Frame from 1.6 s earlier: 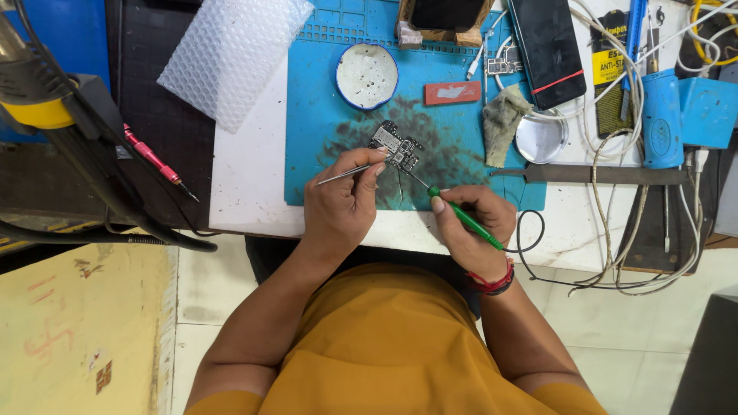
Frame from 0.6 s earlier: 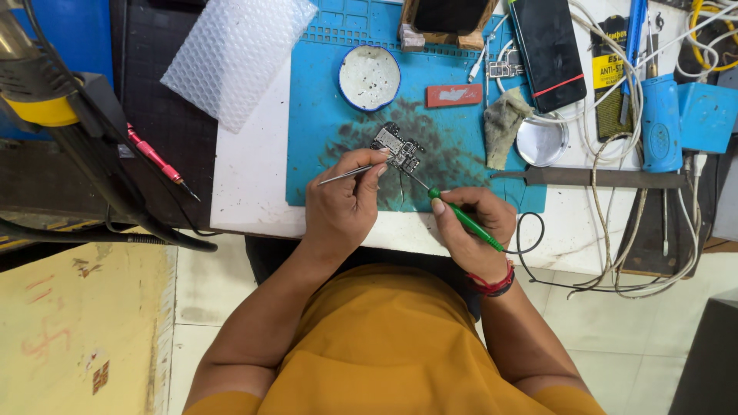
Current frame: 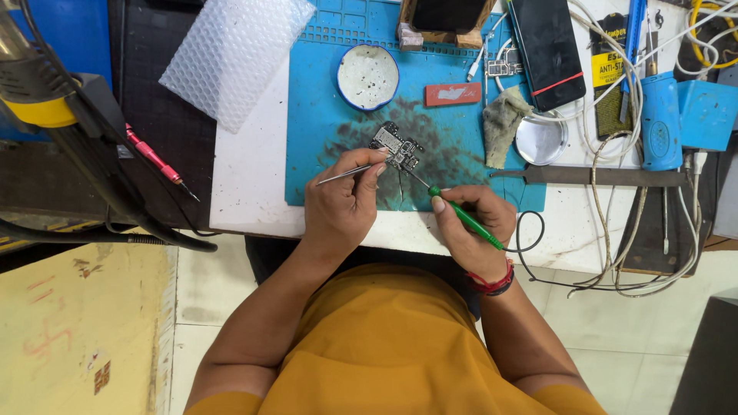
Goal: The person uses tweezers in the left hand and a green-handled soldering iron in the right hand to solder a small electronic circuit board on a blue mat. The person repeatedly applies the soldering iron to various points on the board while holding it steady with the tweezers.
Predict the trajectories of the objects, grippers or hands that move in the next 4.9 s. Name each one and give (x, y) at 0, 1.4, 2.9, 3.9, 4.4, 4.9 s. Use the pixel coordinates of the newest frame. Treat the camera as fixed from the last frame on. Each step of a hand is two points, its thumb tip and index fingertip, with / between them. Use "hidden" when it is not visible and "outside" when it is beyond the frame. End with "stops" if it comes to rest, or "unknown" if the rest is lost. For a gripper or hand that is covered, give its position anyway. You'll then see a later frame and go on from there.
right hand: (439, 199)/(446, 194) (449, 191)/(447, 173) (445, 192)/(450, 188) stops

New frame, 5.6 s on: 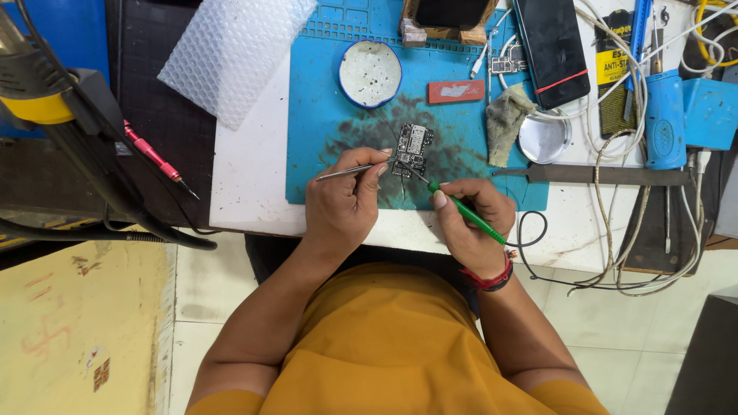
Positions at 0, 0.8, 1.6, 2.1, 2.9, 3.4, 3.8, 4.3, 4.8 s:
green-handled soldering iron: (460, 207) (461, 210) (460, 210) (468, 209) (440, 174) (457, 178) (458, 179) (456, 163) (460, 176)
metal tweezers: (353, 171) (353, 172) (353, 174) (353, 171) (326, 177) (326, 108) (336, 106) (316, 115) (338, 153)
left hand: (384, 163)/(383, 157) (383, 164)/(383, 159) (383, 165)/(382, 161) (383, 163)/(381, 159) (362, 153)/(357, 130) (350, 96)/(351, 79) (360, 92)/(361, 77) (354, 103)/(352, 93) (375, 143)/(374, 134)
right hand: (441, 194)/(447, 190) (441, 195)/(447, 192) (440, 196)/(445, 191) (449, 193)/(453, 187) (409, 176)/(424, 151) (428, 171)/(439, 158) (430, 173)/(439, 159) (434, 175)/(443, 139) (446, 180)/(464, 142)

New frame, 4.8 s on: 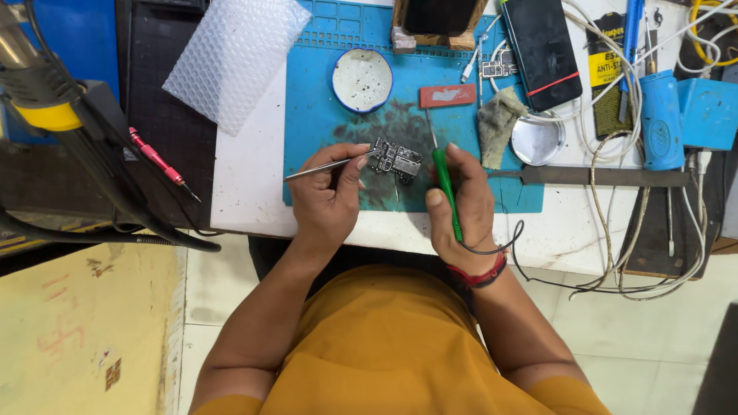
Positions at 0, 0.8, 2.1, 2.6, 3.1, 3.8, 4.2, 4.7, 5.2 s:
green-handled soldering iron: (446, 187) (449, 204) stops
metal tweezers: (330, 165) (345, 182) stops
left hand: (365, 156)/(364, 146) (372, 166)/(374, 157) stops
right hand: (433, 190)/(450, 154) (429, 191)/(437, 184) (426, 190)/(433, 182) (427, 190)/(435, 183) (429, 190)/(435, 184) (431, 189)/(438, 184) (429, 191)/(434, 184) stops

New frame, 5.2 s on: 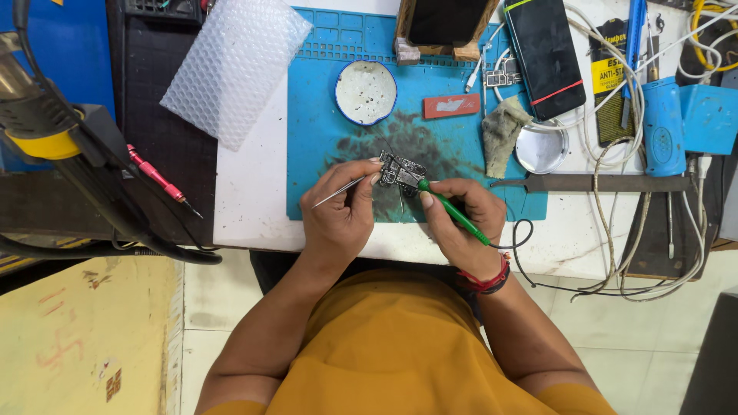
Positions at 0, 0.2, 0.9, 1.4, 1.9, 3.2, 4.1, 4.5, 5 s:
green-handled soldering iron: (449, 207) (448, 207) (439, 211) (478, 210) (463, 210) stops
right hand: (428, 195)/(435, 187) (429, 197)/(436, 189) (411, 202)/(418, 185) (453, 193)/(454, 183) (437, 196)/(443, 191) stops

